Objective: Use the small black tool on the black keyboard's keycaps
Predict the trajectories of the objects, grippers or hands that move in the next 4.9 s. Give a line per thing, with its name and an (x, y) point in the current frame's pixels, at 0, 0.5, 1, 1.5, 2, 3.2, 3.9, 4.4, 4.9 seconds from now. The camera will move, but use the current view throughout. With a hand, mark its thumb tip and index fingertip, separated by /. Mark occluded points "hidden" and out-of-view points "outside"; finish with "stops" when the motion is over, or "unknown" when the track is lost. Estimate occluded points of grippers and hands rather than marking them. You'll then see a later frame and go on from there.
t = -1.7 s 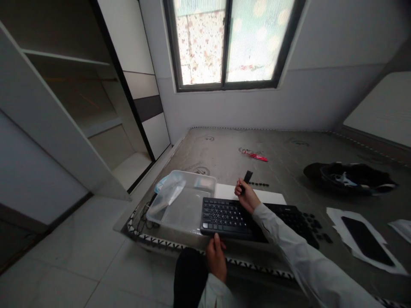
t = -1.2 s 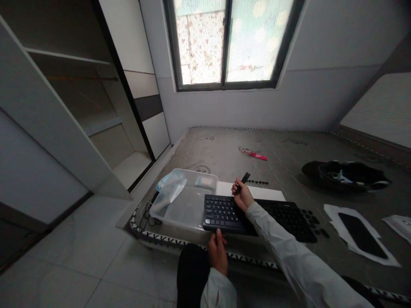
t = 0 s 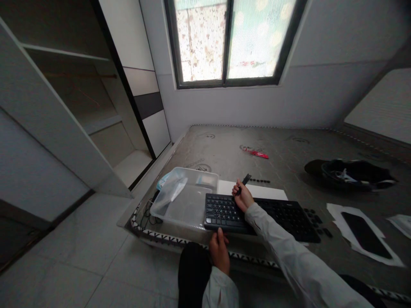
small black tool: (244, 182) (241, 181) (241, 181) (238, 180) (238, 180) (244, 181) (236, 181) (236, 181) (231, 185)
right hand: (237, 178)/(239, 186) (234, 179)/(237, 186) (234, 179)/(237, 185) (231, 180)/(231, 182) (231, 180)/(231, 182) (238, 179)/(238, 185) (230, 180)/(228, 182) (229, 179)/(228, 184) (225, 182)/(224, 189)

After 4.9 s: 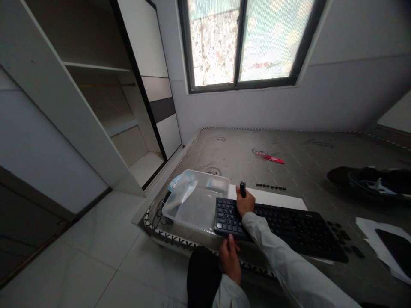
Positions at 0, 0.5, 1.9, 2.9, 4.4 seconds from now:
small black tool: (243, 190) (242, 193) (250, 197) (258, 199) (256, 207)
right hand: (237, 187)/(236, 194) (238, 191)/(236, 194) (244, 202)/(244, 203) (250, 208)/(247, 204) (246, 216)/(246, 210)

